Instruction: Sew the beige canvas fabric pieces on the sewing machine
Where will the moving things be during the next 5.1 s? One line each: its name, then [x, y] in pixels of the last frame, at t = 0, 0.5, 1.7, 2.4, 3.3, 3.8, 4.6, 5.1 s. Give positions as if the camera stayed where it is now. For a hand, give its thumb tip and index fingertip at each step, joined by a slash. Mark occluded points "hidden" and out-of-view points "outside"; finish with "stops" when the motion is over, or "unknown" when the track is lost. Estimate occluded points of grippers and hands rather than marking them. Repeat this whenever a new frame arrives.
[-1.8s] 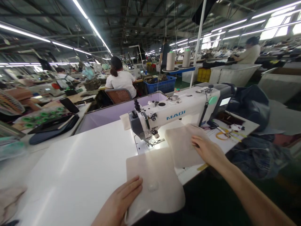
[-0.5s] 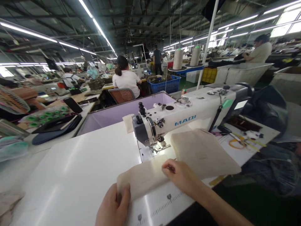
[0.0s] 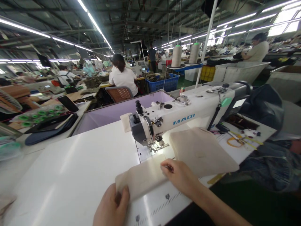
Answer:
beige canvas fabric piece: [143, 176] [144, 177] [144, 168] [143, 158] [145, 157] [145, 157] [141, 148] [142, 148]
left hand: [126, 185]/[123, 197] [123, 182]/[120, 195] [136, 169]/[135, 165] [147, 151]/[146, 142] [147, 149]/[145, 142] [152, 173]/[157, 165] [148, 157]/[153, 151] [147, 158]/[151, 150]
right hand: [165, 168]/[160, 169] [165, 168]/[164, 172] [164, 173]/[163, 171] [157, 175]/[154, 168] [156, 172]/[157, 168] [159, 172]/[155, 166] stops

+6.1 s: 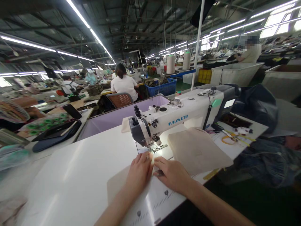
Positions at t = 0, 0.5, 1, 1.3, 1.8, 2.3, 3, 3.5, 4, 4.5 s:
beige canvas fabric piece: [131, 178] [133, 176] [133, 176] [132, 174] [133, 173] [131, 163] [132, 158] [132, 159] [141, 174] [141, 174]
left hand: [150, 163]/[154, 158] [151, 165]/[154, 158] [150, 165]/[153, 157] [150, 164]/[153, 155] [151, 177]/[158, 166] [149, 164]/[154, 159] [147, 158]/[151, 152] [141, 157]/[149, 153] [126, 168]/[125, 172] [126, 170]/[124, 175]
right hand: [156, 174]/[154, 168] [159, 172]/[153, 168] [159, 173]/[154, 167] [158, 171]/[154, 166] [161, 173]/[155, 168] [159, 167]/[154, 164] [159, 169]/[154, 165] [160, 168]/[154, 162] [162, 157]/[158, 153] [157, 164]/[155, 151]

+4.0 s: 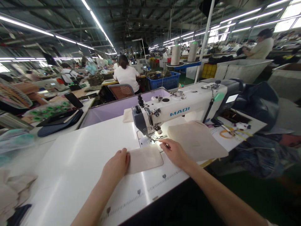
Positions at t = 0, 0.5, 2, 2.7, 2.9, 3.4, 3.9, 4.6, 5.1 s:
beige canvas fabric piece: [140, 159] [141, 160] [135, 156] [134, 157] [134, 157] [134, 156] [133, 150] [133, 142] [134, 142]
left hand: [127, 154]/[126, 157] [127, 156]/[125, 159] [150, 151]/[153, 144] [151, 150]/[154, 143] [151, 150]/[154, 143] [152, 161]/[158, 152] [151, 155]/[154, 151] [148, 147]/[152, 143] [148, 146]/[151, 141]
right hand: [161, 145]/[157, 142] [156, 152]/[154, 141] [158, 154]/[153, 155] [158, 153]/[153, 153] [158, 153]/[153, 153] [161, 157]/[155, 157] [158, 152]/[152, 153] [158, 150]/[152, 150] [158, 151]/[151, 149]

